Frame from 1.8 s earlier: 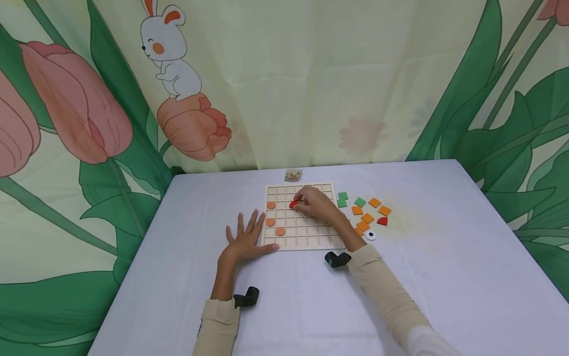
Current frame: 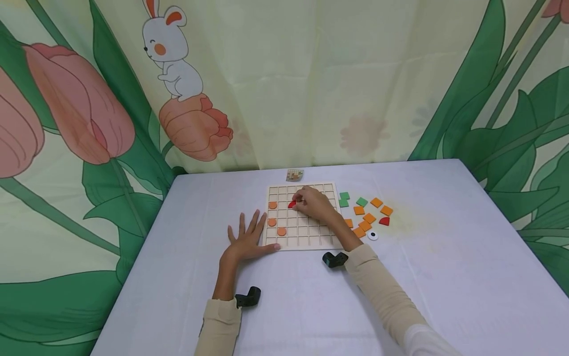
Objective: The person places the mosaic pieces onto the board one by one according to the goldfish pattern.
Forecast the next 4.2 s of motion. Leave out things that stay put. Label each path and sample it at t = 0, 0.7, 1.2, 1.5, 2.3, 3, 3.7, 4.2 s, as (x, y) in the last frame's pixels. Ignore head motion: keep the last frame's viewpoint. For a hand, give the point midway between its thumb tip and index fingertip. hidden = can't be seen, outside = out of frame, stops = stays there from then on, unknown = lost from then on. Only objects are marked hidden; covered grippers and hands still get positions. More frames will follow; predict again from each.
orange square tile: (359, 211) (359, 211) hidden hidden (360, 211) (357, 210) (336, 208) (314, 209)
right hand: (297, 204) (302, 203) (322, 201) (339, 203) (361, 212) (359, 212) (337, 210) (315, 212)

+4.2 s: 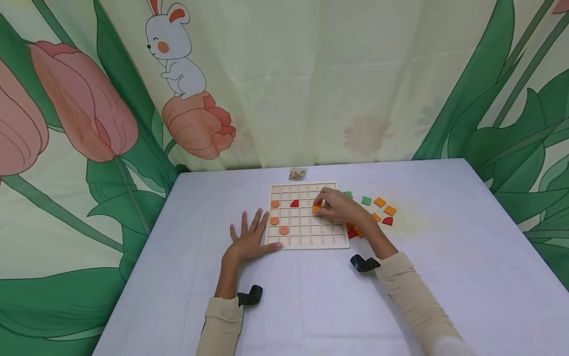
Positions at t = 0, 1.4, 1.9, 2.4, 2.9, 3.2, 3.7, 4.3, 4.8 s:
orange square tile: (317, 209) (294, 211) stops
right hand: (318, 211) (295, 213) (295, 213) (301, 209) (321, 206) (338, 208) (360, 217) (380, 235) (379, 237)

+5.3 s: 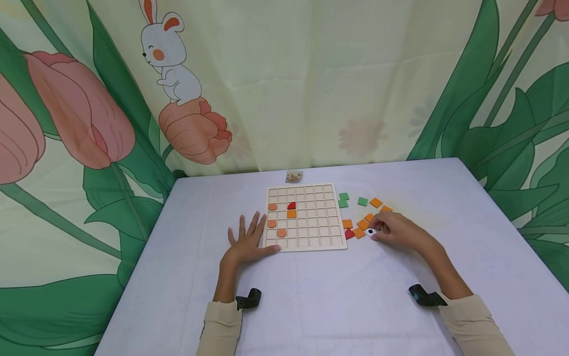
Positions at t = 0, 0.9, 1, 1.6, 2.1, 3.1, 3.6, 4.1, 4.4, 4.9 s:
white round eye tile: (371, 232) (371, 229) (370, 229) (354, 223) (333, 221) (303, 224) (293, 223) stops
right hand: (375, 235) (375, 233) (375, 232) (359, 226) (336, 224) (306, 225) (296, 224) stops

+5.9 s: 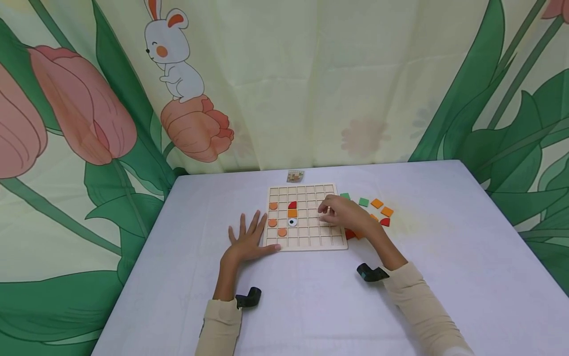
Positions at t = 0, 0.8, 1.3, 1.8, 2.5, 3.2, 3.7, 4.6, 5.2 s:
red quarter-circle tile: (349, 234) (349, 234) (350, 234) (350, 233) (353, 229) (356, 229) (358, 229) (356, 227) (352, 223)
right hand: (322, 218) (350, 232) (352, 236) (353, 235) (356, 234) (360, 232) (360, 231) (361, 230) (357, 226)

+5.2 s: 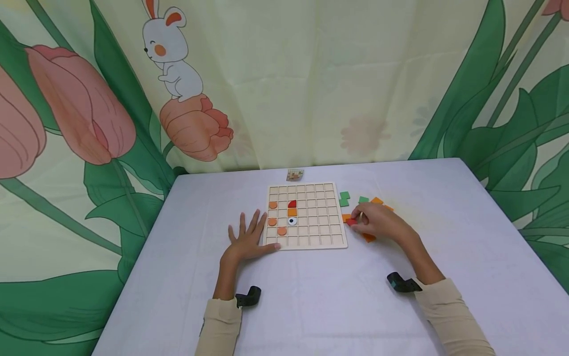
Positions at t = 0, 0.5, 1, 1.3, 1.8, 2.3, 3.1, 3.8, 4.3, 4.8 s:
red quarter-circle tile: (351, 222) (333, 220) (312, 224) (301, 225) (294, 228) stops
right hand: (357, 225) (337, 224) (316, 226) (305, 228) (297, 231) (296, 232) (297, 233) (322, 220) (345, 218) (350, 221)

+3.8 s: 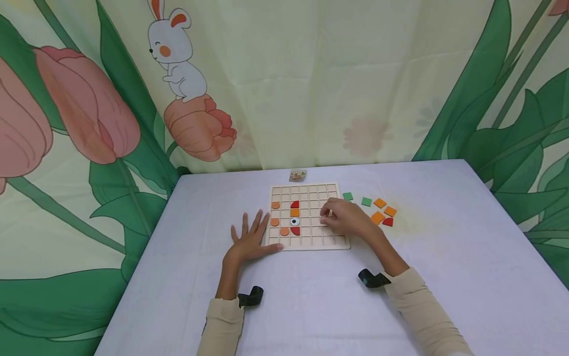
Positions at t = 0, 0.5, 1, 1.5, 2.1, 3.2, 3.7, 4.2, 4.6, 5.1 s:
orange square tile: hidden hidden (350, 219) (350, 217) (344, 213) (322, 214) (313, 213) (305, 213) stops
right hand: (324, 220) (348, 219) (353, 222) (354, 220) (348, 216) (324, 216) (315, 216) (307, 215) stops

